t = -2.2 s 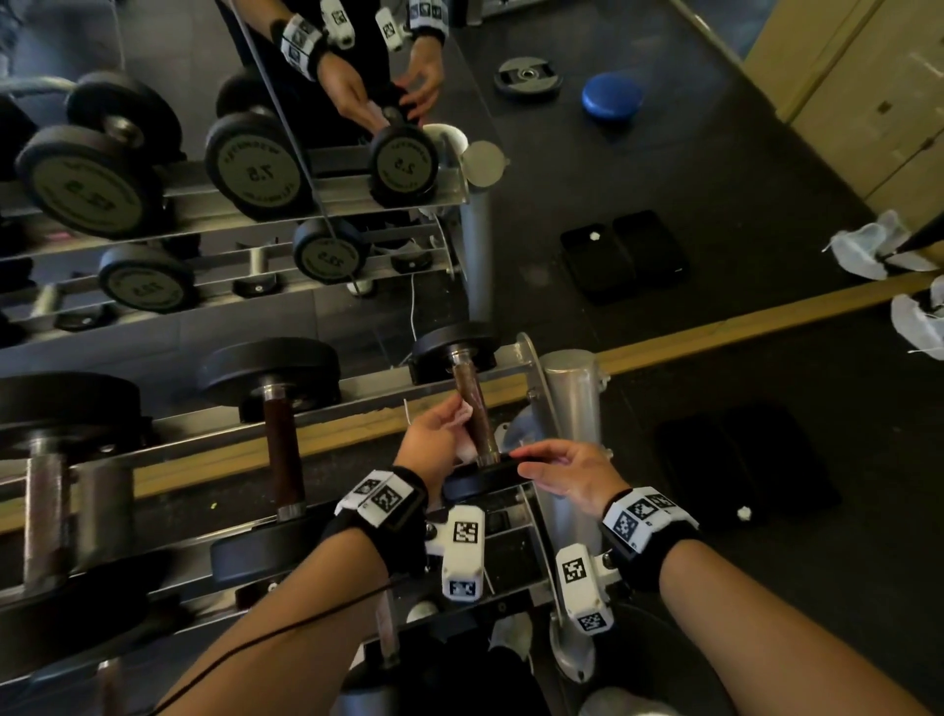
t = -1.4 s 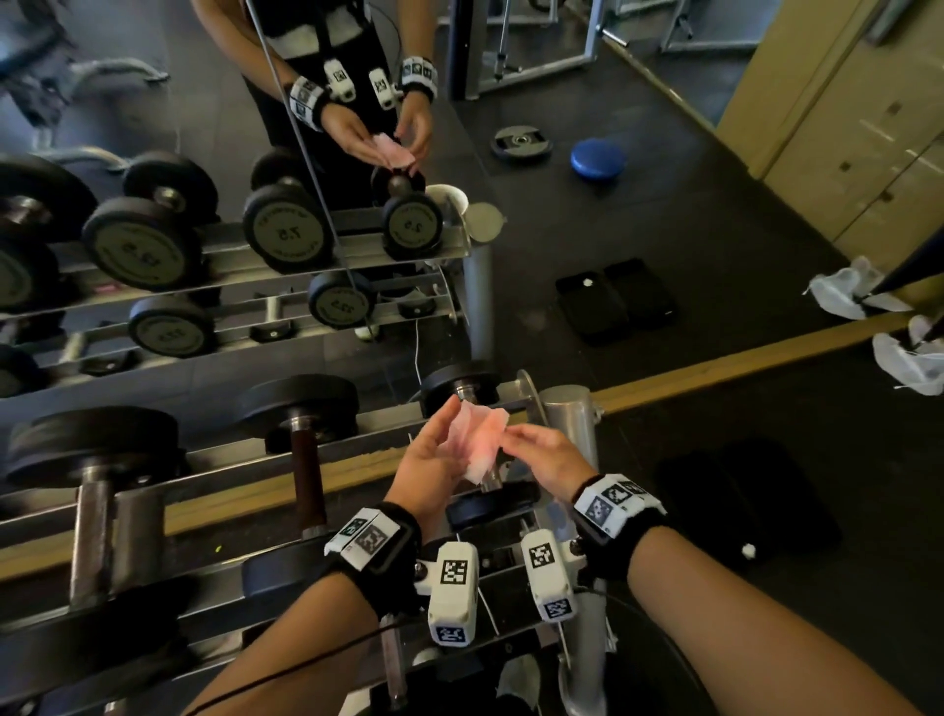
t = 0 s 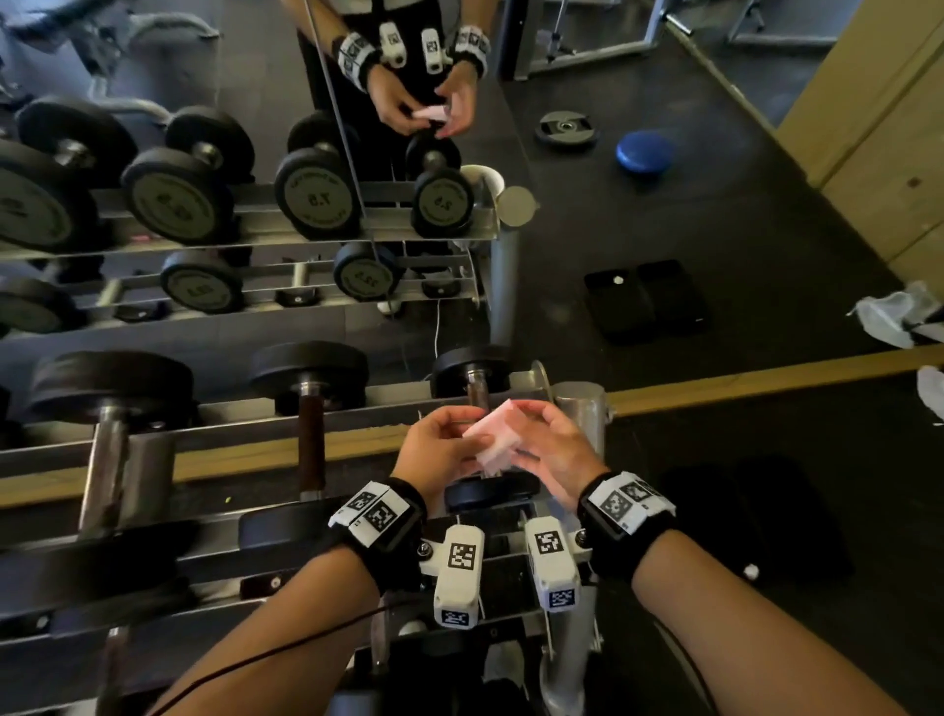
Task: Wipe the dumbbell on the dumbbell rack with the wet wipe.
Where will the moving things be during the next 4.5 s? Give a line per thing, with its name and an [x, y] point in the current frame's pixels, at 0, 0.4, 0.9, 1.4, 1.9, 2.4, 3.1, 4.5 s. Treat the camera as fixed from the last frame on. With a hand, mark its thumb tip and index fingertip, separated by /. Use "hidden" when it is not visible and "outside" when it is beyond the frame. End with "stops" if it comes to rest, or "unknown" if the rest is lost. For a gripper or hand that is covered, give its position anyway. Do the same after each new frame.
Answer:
pink wet wipe: [496, 435] [526, 420] [498, 401] [504, 415] [500, 399] [509, 404] [495, 418] [506, 426]
left hand: [488, 442]/[482, 419] [468, 468]/[452, 438] [476, 493]/[472, 467] stops
right hand: [508, 417]/[510, 408] [535, 410]/[541, 401] [489, 398]/[486, 390] [502, 414]/[499, 406] [498, 394]/[495, 386] [502, 391]/[499, 394] [483, 414]/[479, 413] [511, 425]/[508, 419]

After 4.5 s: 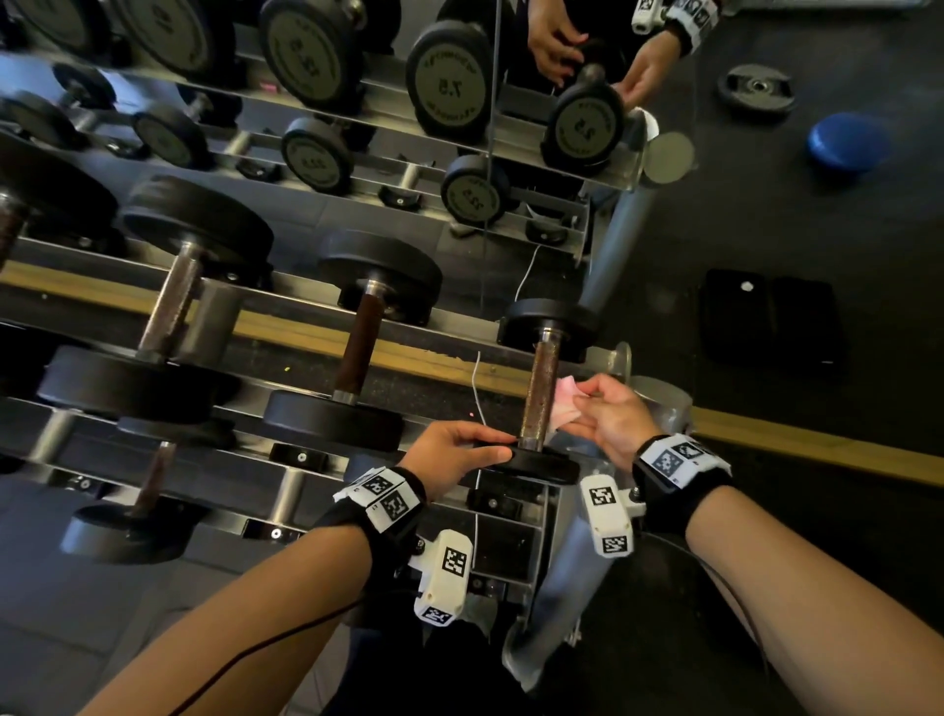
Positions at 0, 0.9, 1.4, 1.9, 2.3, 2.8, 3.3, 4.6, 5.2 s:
pink wet wipe: [566, 402] [566, 417] [575, 401] [570, 402] [563, 393] [549, 444] [446, 611] [371, 545] [377, 525]
left hand: [506, 455]/[514, 438] [507, 453]/[514, 439] [505, 454]/[514, 440] [504, 455]/[512, 442] [506, 457]/[513, 439] [431, 507]/[456, 476] [291, 611]/[301, 590] [334, 586]/[345, 556] [339, 592]/[346, 550]
right hand: [573, 402]/[572, 395] [573, 413]/[570, 407] [595, 400]/[596, 396] [590, 393]/[593, 387] [572, 395]/[574, 394] [555, 439]/[565, 449] [465, 602]/[467, 591] [376, 555]/[357, 546] [397, 532]/[364, 521]

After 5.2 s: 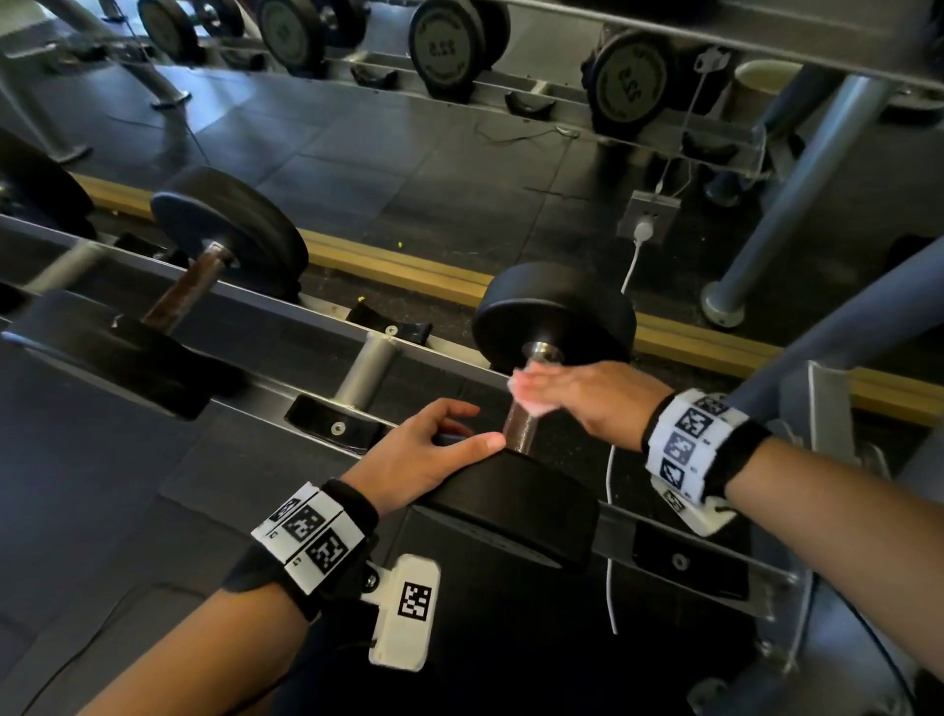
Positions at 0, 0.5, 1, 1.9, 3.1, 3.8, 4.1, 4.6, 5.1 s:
pink wet wipe: [533, 388] [535, 380] [586, 426] [561, 399] [553, 411] [549, 451] [523, 428] [551, 380] [503, 401]
left hand: [493, 442]/[484, 410] [495, 467]/[483, 408] [494, 461]/[484, 409] [493, 460]/[488, 415] [493, 456]/[488, 418] [492, 456]/[488, 417] [494, 458]/[489, 418] [495, 458]/[483, 418] [468, 464]/[461, 417]
right hand: [566, 405]/[511, 376] [552, 399]/[513, 379] [583, 410]/[589, 400] [564, 402]/[548, 374] [559, 420]/[550, 390] [564, 466]/[542, 442] [554, 441]/[539, 416] [541, 364]/[547, 355] [522, 420]/[495, 403]

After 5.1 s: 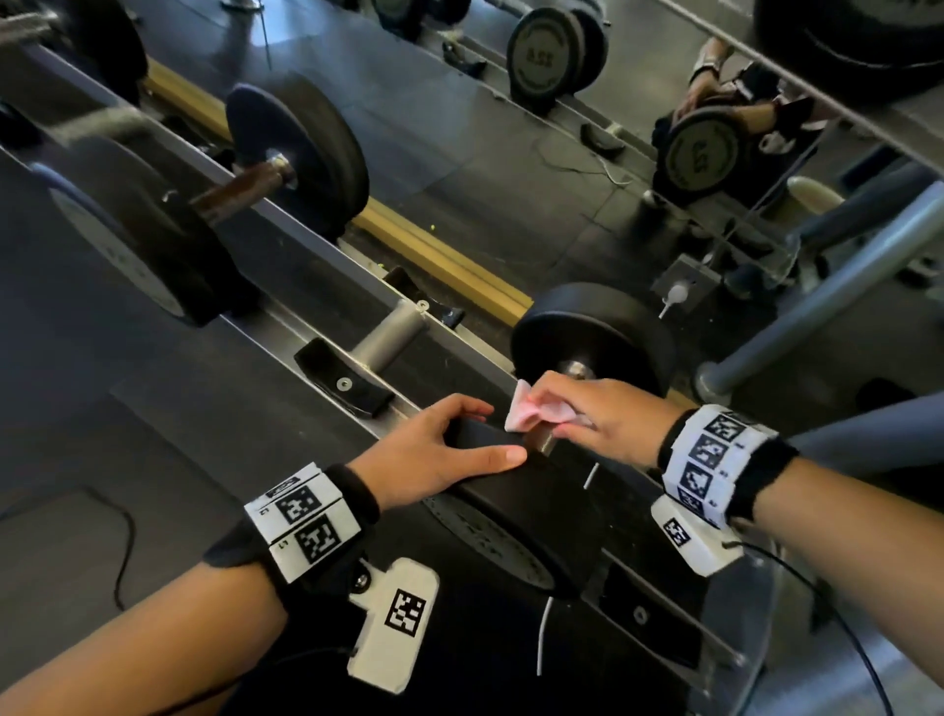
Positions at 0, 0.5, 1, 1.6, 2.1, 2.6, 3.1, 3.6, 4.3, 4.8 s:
pink wet wipe: [537, 409] [542, 392] [550, 386] [542, 421] [541, 420] [381, 229] [251, 132] [230, 158] [188, 172] [195, 178]
left hand: [514, 459]/[499, 411] [520, 456]/[498, 414] [514, 461]/[498, 414] [514, 460]/[500, 414] [525, 457]/[502, 418] [252, 162]/[259, 161] [150, 172]/[120, 134] [142, 162]/[118, 126] [129, 153]/[108, 109] [132, 154]/[114, 114]
right hand: [551, 433]/[529, 408] [582, 417]/[522, 400] [579, 420]/[524, 394] [581, 456]/[520, 421] [560, 433]/[524, 423] [357, 206]/[360, 223] [258, 114]/[241, 112] [235, 192]/[211, 178] [199, 214]/[157, 197] [180, 230]/[197, 234]

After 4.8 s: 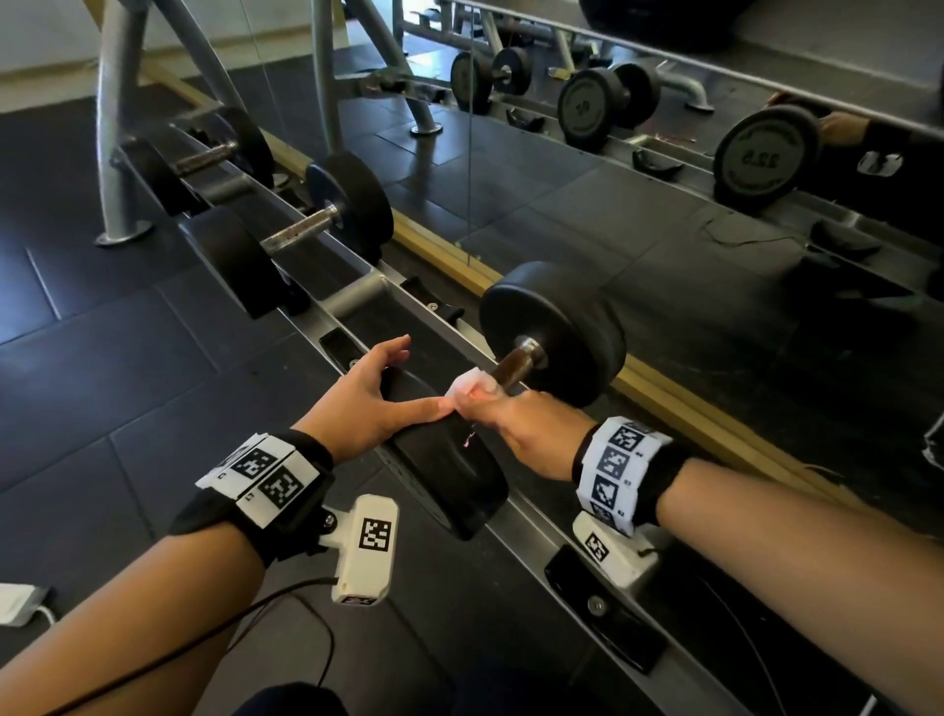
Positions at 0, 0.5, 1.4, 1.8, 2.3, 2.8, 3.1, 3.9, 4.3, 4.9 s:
pink wet wipe: [472, 388] [481, 397] [498, 392] [538, 417] [524, 406] [495, 413] [524, 404] [491, 420] [510, 409] [507, 386]
left hand: [449, 406]/[412, 336] [450, 405]/[413, 338] [452, 405]/[415, 344] [453, 403]/[419, 349] [448, 405]/[424, 354] stops
right hand: [462, 451]/[467, 440] [472, 430]/[467, 414] [490, 416]/[479, 411] [563, 400]/[553, 377] [530, 408]/[536, 366] [487, 429]/[471, 425] [521, 389]/[501, 387] [487, 429]/[473, 428] [502, 401]/[486, 393] [507, 405]/[488, 389]

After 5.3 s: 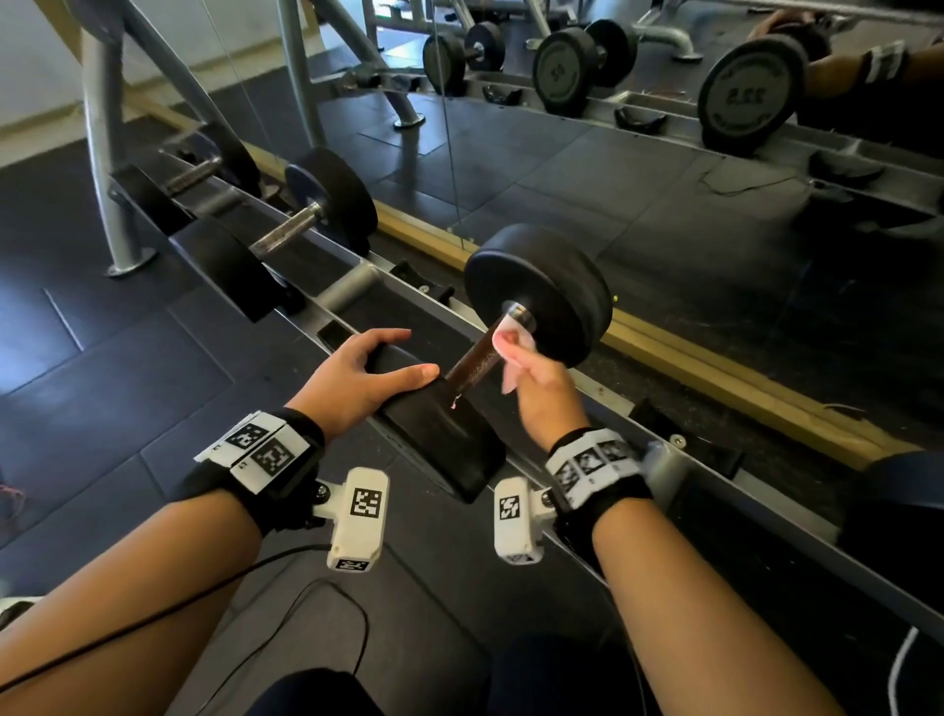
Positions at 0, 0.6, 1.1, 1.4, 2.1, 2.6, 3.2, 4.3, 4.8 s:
pink wet wipe: [512, 347] [457, 284] [463, 343] [459, 342] [449, 339] [447, 348] [450, 341] [447, 352] [455, 362]
left hand: [432, 370]/[411, 330] [416, 379]/[369, 320] [416, 373]/[361, 318] stops
right hand: [502, 343]/[488, 347] [475, 302]/[441, 299] [469, 348]/[457, 355] [456, 353]/[449, 369] [453, 327]/[437, 337] [443, 336]/[436, 354] [450, 324]/[437, 335] [442, 346]/[431, 356] [460, 378]/[442, 386]

